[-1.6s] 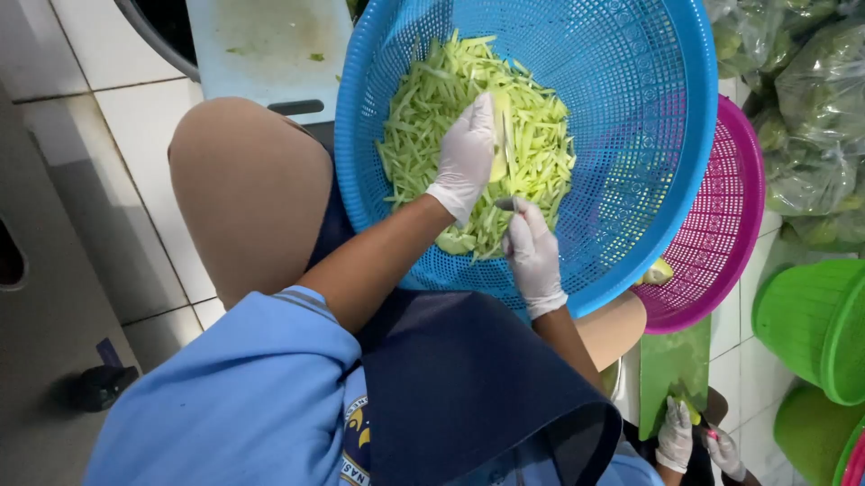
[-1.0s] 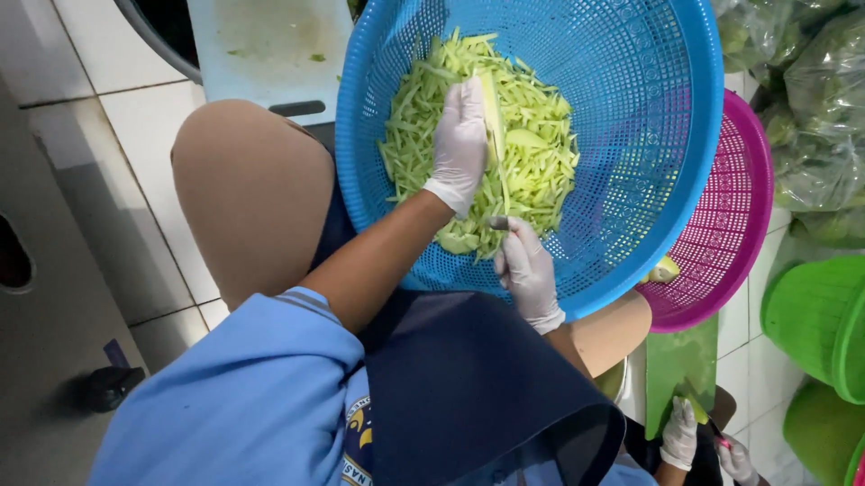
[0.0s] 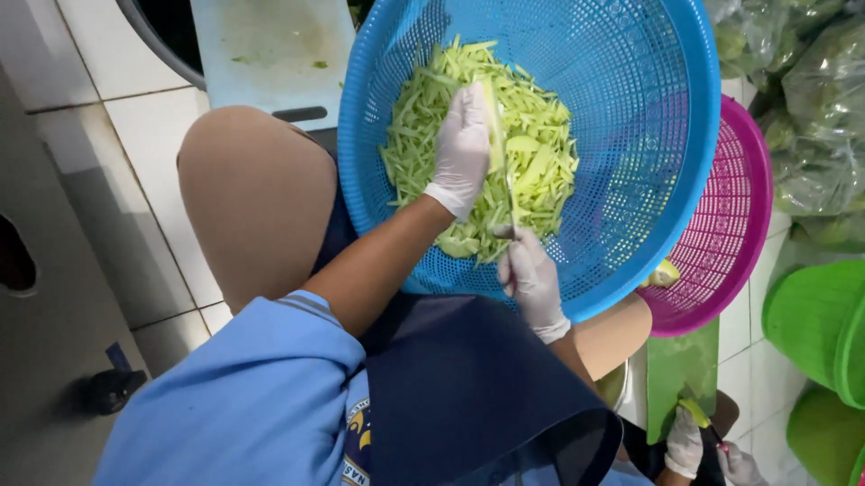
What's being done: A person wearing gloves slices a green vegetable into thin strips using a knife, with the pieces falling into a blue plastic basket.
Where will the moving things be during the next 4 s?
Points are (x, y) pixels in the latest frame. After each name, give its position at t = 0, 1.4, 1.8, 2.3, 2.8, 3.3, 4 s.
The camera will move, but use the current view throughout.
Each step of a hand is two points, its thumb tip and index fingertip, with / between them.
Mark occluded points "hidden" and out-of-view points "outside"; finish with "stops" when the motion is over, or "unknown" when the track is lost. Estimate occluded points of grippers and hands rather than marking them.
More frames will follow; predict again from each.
pink-handled knife: (512, 209) (520, 183) (514, 205) (509, 199) (519, 196) (567, 162) (512, 210)
peeled green vegetable piece: (492, 126) (511, 160) (495, 123) (499, 134) (512, 146) (528, 175) (503, 136)
left hand: (473, 96)/(493, 91) (515, 116)/(521, 118) (457, 100)/(466, 83) (485, 107)/(497, 98) (496, 111)/(496, 102) (521, 144)/(536, 137) (490, 111)/(500, 101)
right hand: (517, 244)/(496, 232) (523, 198)/(512, 193) (519, 238)/(500, 226) (513, 235)/(497, 220) (509, 235)/(517, 213) (540, 198)/(544, 181) (500, 251)/(496, 235)

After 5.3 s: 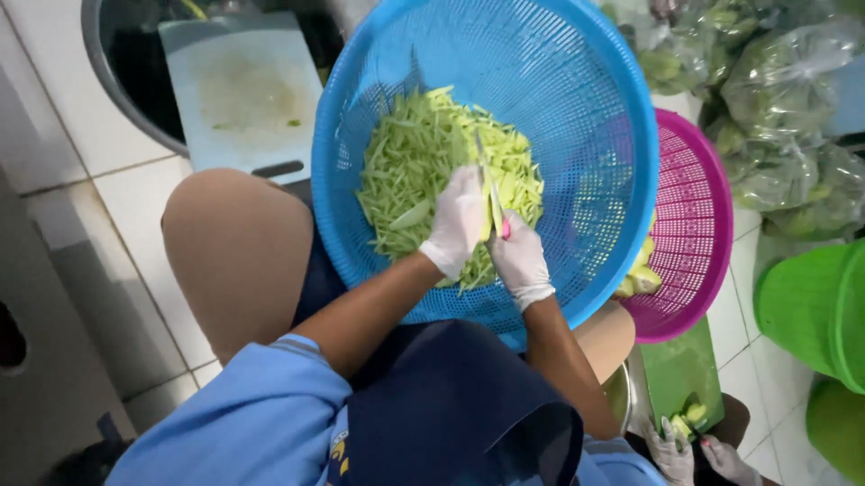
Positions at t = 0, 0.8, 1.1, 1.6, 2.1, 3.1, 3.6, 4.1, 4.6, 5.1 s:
pink-handled knife: (493, 200) (461, 227) (463, 228) (466, 229) (469, 218) (495, 203) (501, 204) (541, 220) (535, 226) (459, 232)
peeled green vegetable piece: (485, 203) (442, 158) (448, 158) (446, 159) (457, 175) (483, 186) (490, 193) (479, 178) (450, 176) (427, 159)
left hand: (473, 172)/(482, 179) (408, 143)/(412, 127) (427, 137)/(428, 122) (421, 138)/(426, 127) (441, 148)/(444, 145) (479, 156)/(477, 170) (491, 182)/(489, 174) (490, 190)/(479, 160) (470, 144)/(464, 151) (408, 116)/(445, 125)
right hand: (487, 231)/(489, 222) (450, 268)/(452, 261) (451, 271)/(453, 262) (453, 267)/(456, 260) (461, 254)/(465, 252) (491, 233)/(499, 236) (496, 236)/(503, 240) (520, 225)/(532, 254) (516, 252)/(517, 246) (449, 275)/(448, 270)

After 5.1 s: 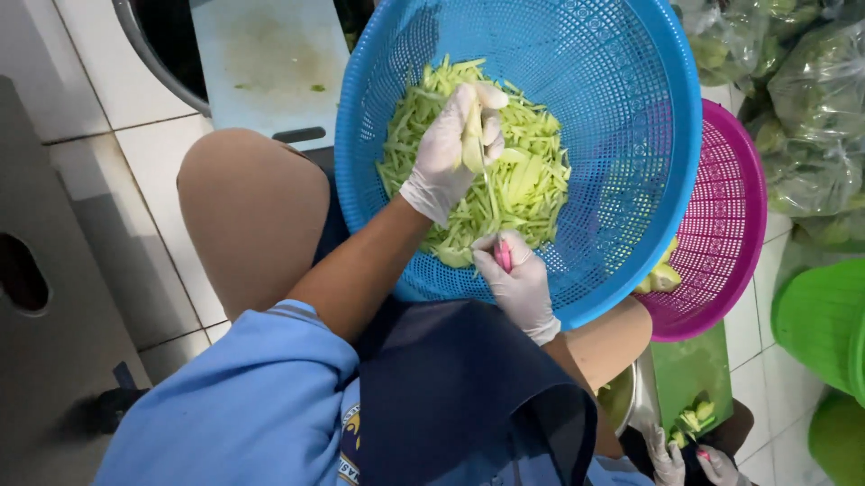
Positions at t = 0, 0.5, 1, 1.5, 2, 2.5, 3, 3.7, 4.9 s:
peeled green vegetable piece: (473, 136) (474, 134) (479, 139) (492, 151) (498, 165) (502, 175) (509, 173) (506, 176) (504, 196)
left hand: (460, 88)/(497, 102) (456, 93)/(493, 93) (461, 97)/(497, 116) (481, 103)/(517, 125) (477, 110)/(509, 150) (489, 126)/(518, 156) (501, 129)/(534, 127) (496, 130)/(518, 142) (506, 145)/(521, 163)
right hand: (477, 259)/(477, 254) (475, 254)/(473, 252) (473, 249)/(476, 253) (481, 236)/(484, 235) (482, 240)/(488, 240) (486, 241)/(491, 239) (493, 241)/(500, 243) (488, 241)/(495, 244) (488, 249)/(499, 252)

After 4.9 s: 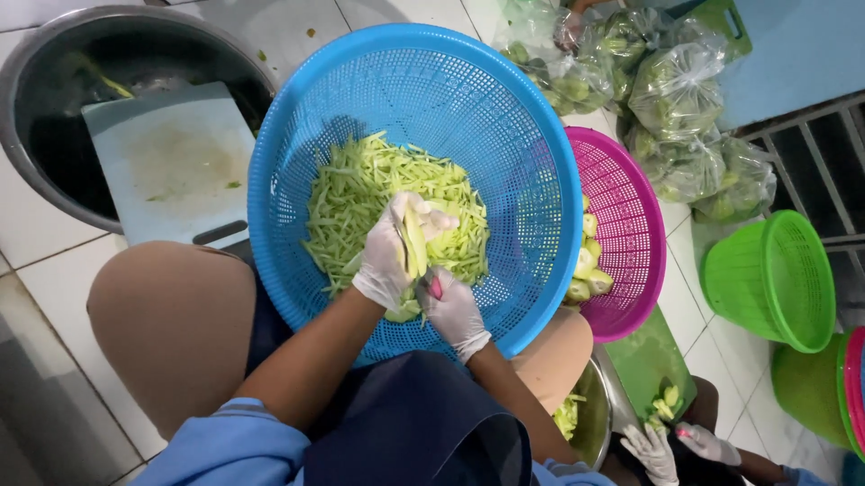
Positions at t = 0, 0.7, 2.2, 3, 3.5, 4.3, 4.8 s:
pink-handled knife: (423, 269) (432, 261) (434, 252) (467, 241) (429, 260) (400, 264) (411, 275)
peeled green vegetable piece: (414, 242) (423, 236) (428, 240) (414, 232) (376, 221) (376, 228) (400, 244)
left hand: (402, 197)/(419, 210) (396, 196)/(438, 194) (436, 252)/(435, 228) (421, 211)/(433, 217) (359, 180)/(371, 192) (357, 185)/(372, 208) (366, 189)/(399, 231)
right hand: (416, 292)/(426, 292) (423, 285)/(436, 290) (427, 291)/(432, 284) (448, 264)/(454, 262) (443, 274)/(410, 289) (412, 284)/(395, 300) (402, 312)/(402, 311)

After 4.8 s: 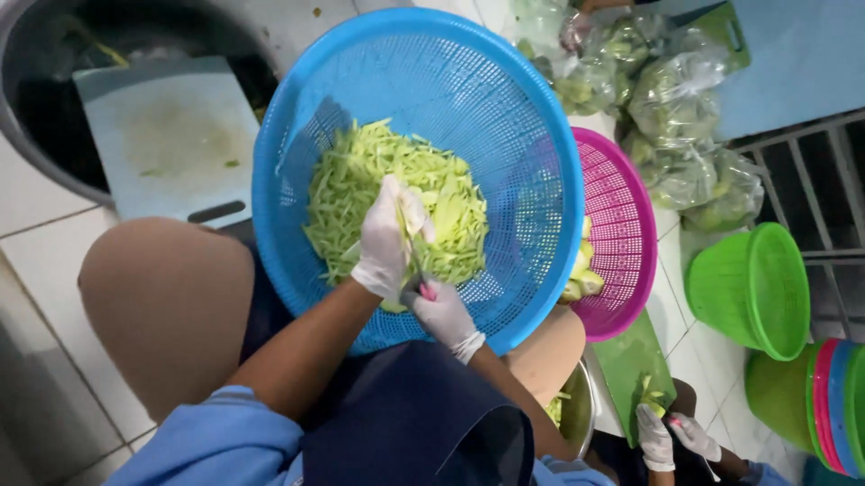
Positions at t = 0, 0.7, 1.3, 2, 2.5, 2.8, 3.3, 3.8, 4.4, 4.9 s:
pink-handled knife: (415, 265) (416, 262) (421, 260) (424, 257) (434, 259) (438, 249) (417, 236) (438, 259) (477, 261) (477, 259)
peeled green vegetable piece: (409, 232) (413, 228) (417, 227) (417, 224) (433, 217) (438, 215) (423, 217) (437, 234) (401, 203) (382, 201)
left hand: (378, 175)/(409, 220) (378, 183)/(415, 228) (384, 186)/(424, 229) (387, 188)/(430, 222) (424, 191)/(439, 190) (452, 216)/(448, 189) (435, 206)/(435, 182) (444, 227)/(454, 205) (409, 204)/(409, 185) (389, 194)/(387, 180)
right hand: (403, 301)/(403, 300) (407, 296)/(404, 287) (408, 293)/(409, 292) (412, 293)/(412, 284) (427, 287)/(427, 279) (417, 273)/(422, 266) (402, 272)/(406, 265) (431, 284)/(420, 276) (471, 267)/(447, 274) (471, 260)/(466, 246)

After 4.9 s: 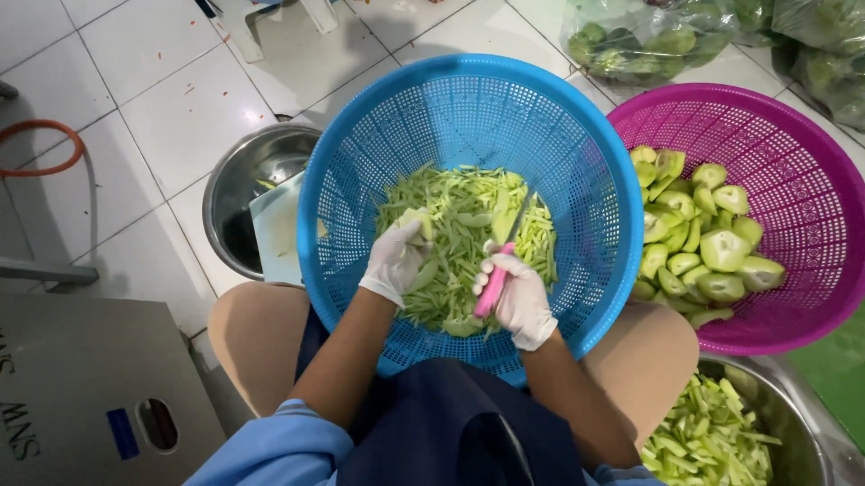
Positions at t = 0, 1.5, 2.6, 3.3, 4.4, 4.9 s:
pink-handled knife: (506, 254) (472, 239) (477, 238) (484, 234) (497, 226) (494, 238)
peeled green vegetable piece: (416, 227) (447, 217) (458, 219) (465, 215) (475, 212) (474, 213)
left hand: (417, 219)/(417, 208) (448, 199)/(449, 205) (457, 202)/(457, 214) (462, 206)/(460, 210) (474, 217)/(471, 224) (480, 205)/(471, 239)
right hand: (497, 256)/(492, 244) (480, 260)/(466, 261) (473, 271)/(468, 255) (474, 257)/(468, 248) (487, 257)/(482, 255) (487, 264)/(482, 255)

